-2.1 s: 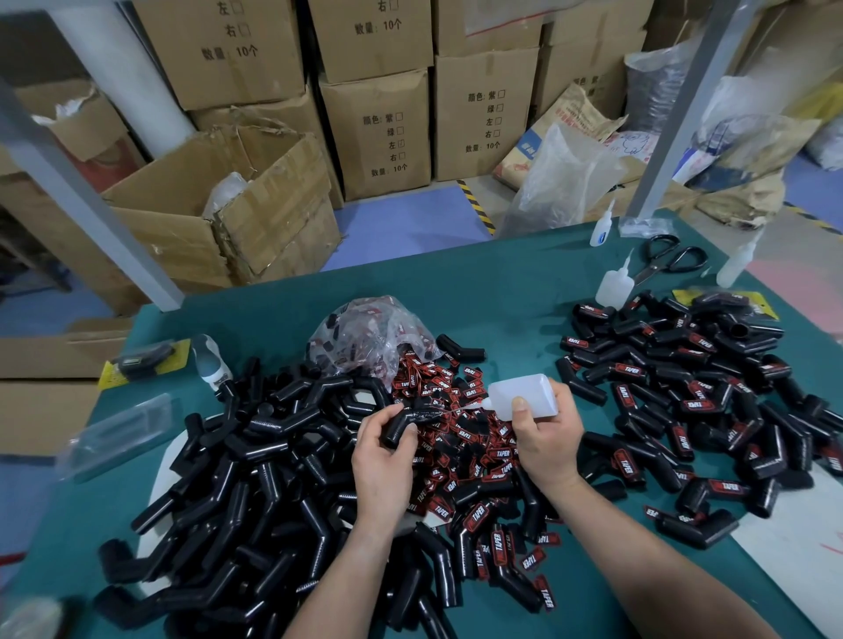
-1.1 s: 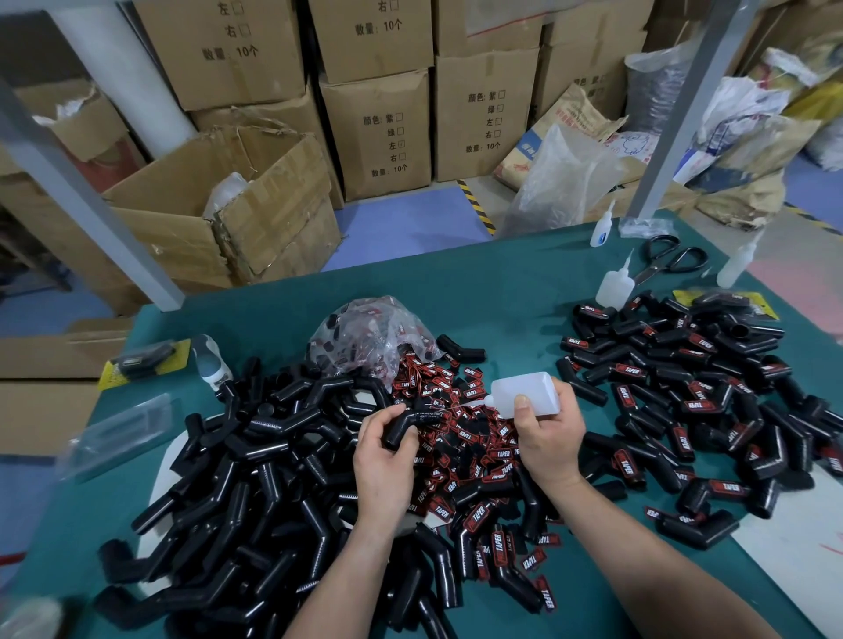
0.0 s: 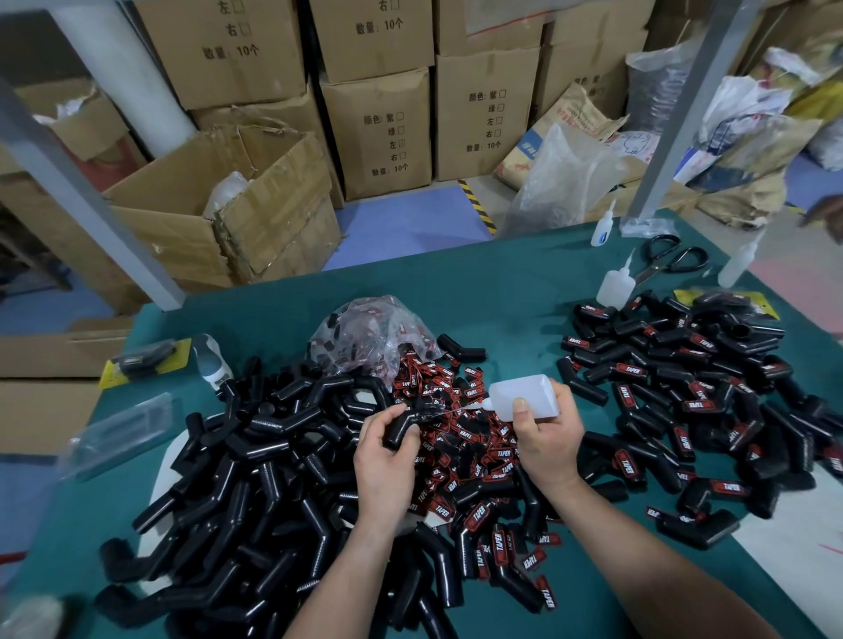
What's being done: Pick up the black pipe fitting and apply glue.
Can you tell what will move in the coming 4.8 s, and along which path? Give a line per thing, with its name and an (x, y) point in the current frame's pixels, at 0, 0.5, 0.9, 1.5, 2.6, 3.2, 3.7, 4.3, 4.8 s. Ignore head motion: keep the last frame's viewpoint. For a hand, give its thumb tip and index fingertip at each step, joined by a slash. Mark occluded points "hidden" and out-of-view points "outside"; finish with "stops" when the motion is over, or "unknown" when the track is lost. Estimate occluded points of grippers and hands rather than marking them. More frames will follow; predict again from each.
white glue bottle with thin nozzle: (520, 398) (517, 401) (522, 396) (519, 399) (515, 400) (510, 374) (510, 380) stops
left hand: (412, 426)/(407, 406) (417, 426)/(411, 407) (413, 426)/(407, 406) (412, 426)/(407, 406) (419, 433)/(417, 409) (415, 425)/(407, 405) (413, 424)/(404, 404) (408, 421)/(396, 397) (400, 418)/(392, 397)
right hand: (521, 398)/(529, 388) (518, 400)/(528, 388) (521, 397)/(531, 386) (518, 398)/(531, 386) (516, 401)/(526, 391) (504, 381)/(521, 366) (508, 388)/(516, 379) (440, 424)/(435, 410) (435, 411)/(430, 409)

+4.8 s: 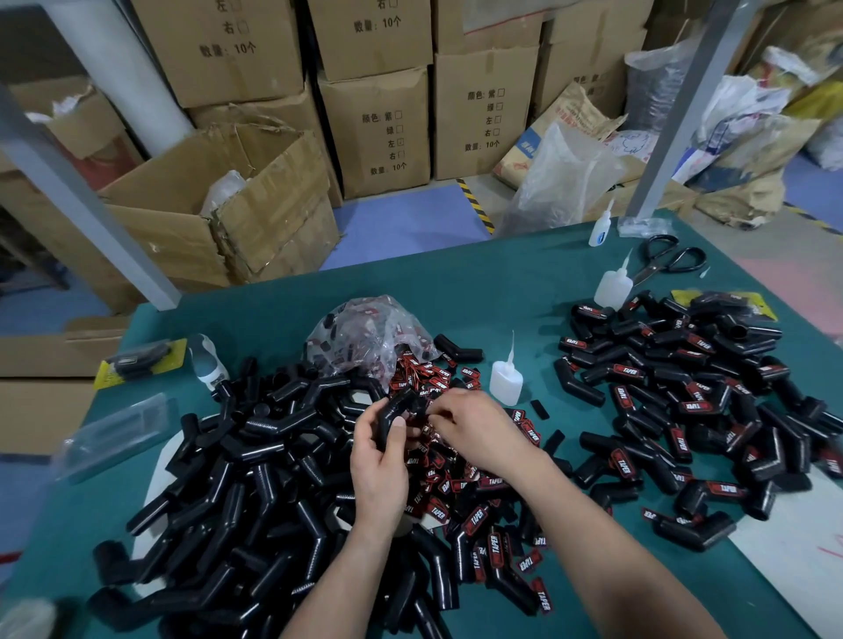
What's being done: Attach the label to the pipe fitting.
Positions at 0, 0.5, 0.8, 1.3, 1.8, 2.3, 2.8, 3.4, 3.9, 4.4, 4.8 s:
black elbow pipe fitting: (393, 410) (386, 406) (385, 405) (392, 406) (407, 418) stops
small red and black label: hidden (406, 416) (414, 411) (444, 392) (424, 409) (422, 415) stops
left hand: (396, 419)/(388, 398) (390, 415)/(378, 393) (392, 417)/(377, 395) (399, 421)/(390, 400) (414, 428)/(407, 403) (418, 426)/(408, 399) (418, 426)/(410, 402) (418, 426)/(412, 405) (406, 424)/(401, 407) stops
right hand: (431, 413)/(426, 410) (409, 416)/(418, 416) (417, 403)/(425, 401) (447, 397)/(443, 391) (434, 408)/(432, 398) (431, 409)/(430, 402) (430, 412)/(428, 404) (431, 416)/(428, 405) (443, 398)/(437, 380) (426, 417)/(423, 401) (427, 418)/(421, 401)

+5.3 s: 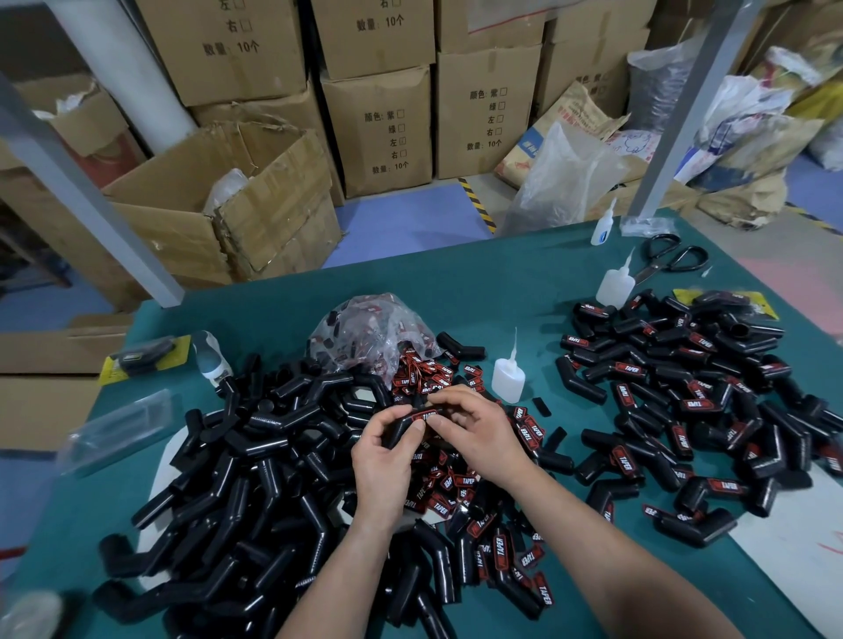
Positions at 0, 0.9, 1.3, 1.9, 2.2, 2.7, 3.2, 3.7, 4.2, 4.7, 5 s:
left hand: (419, 423)/(412, 408) (422, 419)/(411, 407) (421, 423)/(412, 407) (419, 424)/(411, 407) (410, 419)/(410, 413) (407, 420)/(410, 416) (406, 420)/(409, 416) (408, 421)/(405, 410) (407, 420)/(405, 411) (406, 420)/(407, 410) (394, 417)/(407, 411)

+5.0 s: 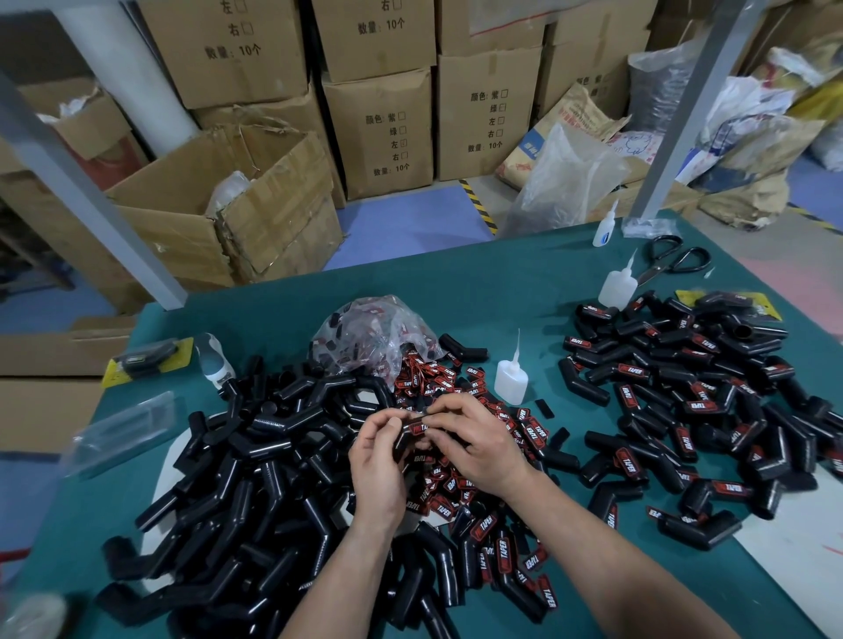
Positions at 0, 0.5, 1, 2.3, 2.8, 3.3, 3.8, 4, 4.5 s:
small red and black label: (416, 427) (432, 418) (433, 421) hidden hidden (425, 420) stops
left hand: (397, 419)/(410, 413) (422, 429)/(423, 413) (425, 428)/(428, 411) (411, 432)/(409, 410) (416, 426)/(412, 413) (410, 421)/(418, 406) (420, 432)/(422, 409) stops
right hand: (431, 425)/(427, 411) (447, 413)/(438, 396) (449, 413)/(439, 399) (432, 428)/(420, 404) (440, 417)/(432, 405) (439, 418)/(434, 403) (452, 411)/(440, 402) (442, 419)/(438, 404) (446, 412)/(439, 402)

